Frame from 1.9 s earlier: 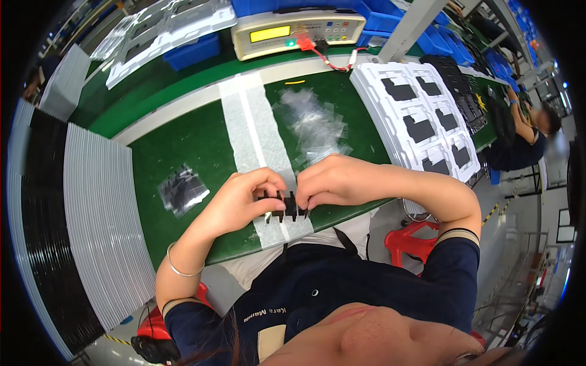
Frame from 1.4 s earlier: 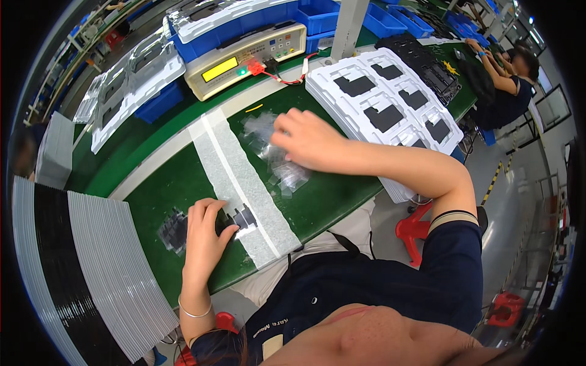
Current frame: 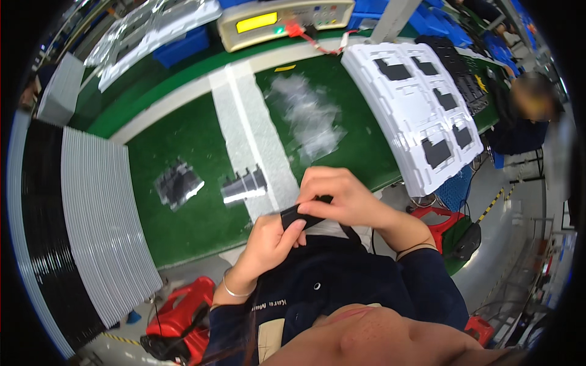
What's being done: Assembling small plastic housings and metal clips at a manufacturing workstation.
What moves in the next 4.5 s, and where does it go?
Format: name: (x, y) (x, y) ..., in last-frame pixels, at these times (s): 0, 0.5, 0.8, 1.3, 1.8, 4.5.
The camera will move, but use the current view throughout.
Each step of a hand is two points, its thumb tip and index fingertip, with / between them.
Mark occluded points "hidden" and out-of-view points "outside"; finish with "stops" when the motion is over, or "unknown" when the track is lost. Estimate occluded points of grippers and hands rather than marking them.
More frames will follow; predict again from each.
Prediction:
black L-shaped housing: (304, 214) (315, 232) (304, 223) (289, 207) (304, 172) (298, 189)
left hand: (303, 221)/(303, 234) (304, 228)/(308, 252) (303, 227)/(305, 246) (281, 209)/(294, 224) (270, 217)/(263, 189) unknown
right hand: (306, 212)/(301, 203) (314, 208)/(280, 199) (320, 204)/(278, 188) (300, 202)/(289, 185) (319, 194)/(302, 176) (306, 215)/(283, 180)

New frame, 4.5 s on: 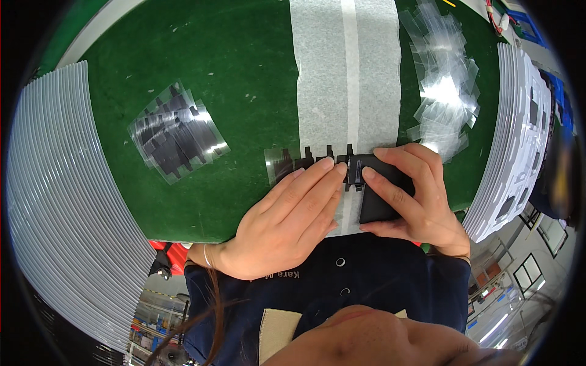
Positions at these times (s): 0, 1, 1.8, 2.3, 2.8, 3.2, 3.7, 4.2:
black L-shaped housing: (380, 188) (366, 234) (346, 238) (373, 238) (397, 227) (373, 243) (359, 245) (360, 239)
clear sheet with black adhesive tabs: hidden (401, 167) (384, 148) stops
right hand: (374, 223)/(369, 172) (394, 226)/(408, 203) (385, 214)/(399, 200) (384, 234)/(393, 226) (395, 222)/(418, 236) (392, 228)/(405, 219) (401, 225)/(417, 225) (401, 220)/(413, 208)

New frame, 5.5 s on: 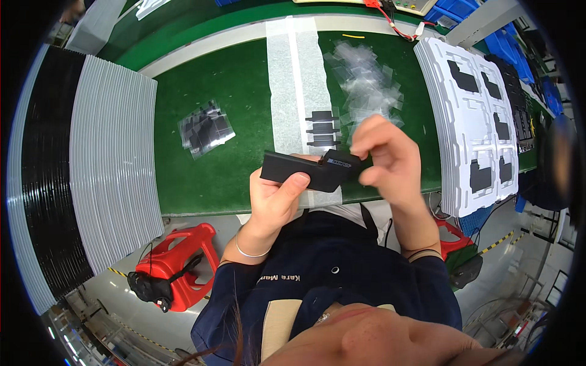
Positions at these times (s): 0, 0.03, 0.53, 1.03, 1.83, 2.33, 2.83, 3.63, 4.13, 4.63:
black L-shaped housing: (309, 171) (308, 172) (301, 171) (303, 166) (497, 114) (467, 124) (475, 127) stops
clear sheet with black adhesive tabs: (322, 128) (322, 128) (322, 128) (322, 128) (321, 128) (323, 175) (328, 192) (319, 202) (322, 208) (300, 166)
clear backing film strip: hidden hidden hidden hidden hidden hidden hidden (332, 211) (329, 215) (383, 116)
left hand: (302, 179)/(311, 162) (303, 180)/(311, 163) (298, 175)/(307, 162) (297, 175)/(307, 156) (331, 198)/(326, 146) (303, 208)/(325, 178) (316, 211)/(325, 202) (308, 213)/(312, 216) (309, 223)/(315, 221) (282, 189)/(292, 182)
right hand: (350, 166)/(352, 149) (354, 162)/(355, 148) (336, 159)/(345, 151) (371, 135)/(361, 119) (510, 120)/(512, 112) (479, 126)/(486, 107) (337, 211)/(328, 179) (338, 211)/(331, 205) (341, 218)/(339, 210) (384, 127)/(388, 111)

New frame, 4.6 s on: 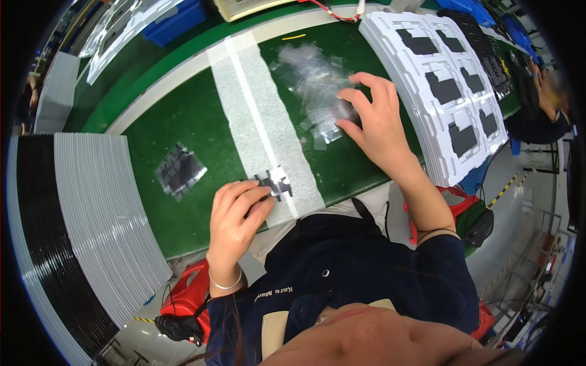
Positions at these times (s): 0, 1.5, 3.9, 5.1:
black L-shaped housing: (462, 138) (337, 216) hidden (333, 182)
clear sheet with black adhesive tabs: (273, 185) (261, 185) (266, 182) (274, 173)
left hand: (264, 210)/(270, 203) (315, 219)/(329, 234) (283, 221)/(283, 203) (287, 231)/(283, 220)
right hand: (346, 120)/(344, 103) (341, 175)/(300, 169) unknown

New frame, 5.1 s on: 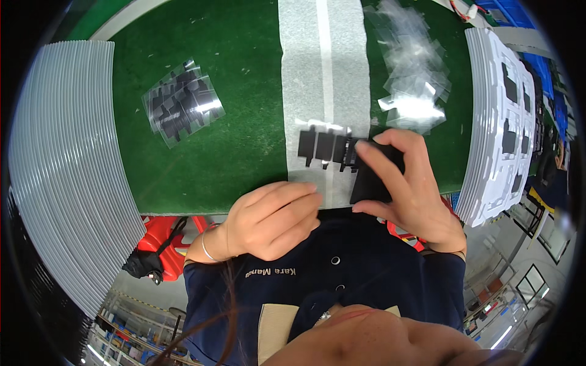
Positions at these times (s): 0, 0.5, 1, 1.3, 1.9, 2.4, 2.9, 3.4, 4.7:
black L-shaped housing: (374, 171) (341, 195) (346, 208) (349, 192) (343, 197) (335, 208) (345, 195) (354, 169) (339, 193)
clear sheet with black adhesive tabs: (325, 146) (385, 154) (376, 164) (381, 158) (380, 149) (359, 123) stops
left hand: (310, 216)/(312, 204) (349, 210)/(325, 140) (334, 187)/(315, 104) (344, 208)/(317, 119) (340, 198)/(309, 130) (330, 206)/(297, 133) (349, 199)/(351, 178) (357, 191)/(359, 196) (338, 188)/(327, 190)
right hand: (367, 207)/(360, 156) (368, 183)/(380, 155) (372, 193)/(384, 172) (376, 183)/(391, 163) (406, 160)/(401, 167) (384, 185)/(392, 162) (356, 198)/(368, 190) (354, 182)/(370, 178) (337, 236)/(380, 155)

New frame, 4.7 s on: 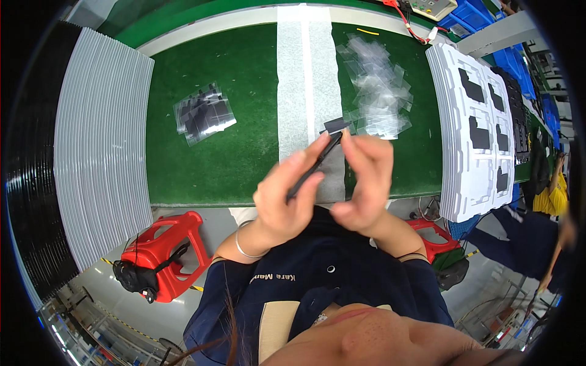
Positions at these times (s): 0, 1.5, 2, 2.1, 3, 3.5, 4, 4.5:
black L-shaped housing: (315, 166) (314, 175) (309, 170) (310, 172) (323, 173) (433, 214) (475, 176) (487, 208)
left hand: (318, 170)/(302, 151) (310, 180)/(313, 164) (307, 173)/(310, 157) (309, 173)/(312, 157) (313, 173)/(318, 157) (408, 260)/(444, 202) (426, 216)/(447, 193) (379, 239)/(379, 233)
right hand: (317, 206)/(344, 136) (352, 157)/(352, 168) (343, 155)/(347, 150) (342, 159)/(342, 150) (358, 164)/(359, 158) (423, 211)/(440, 202) (478, 177)/(492, 173) (424, 186)/(460, 156)

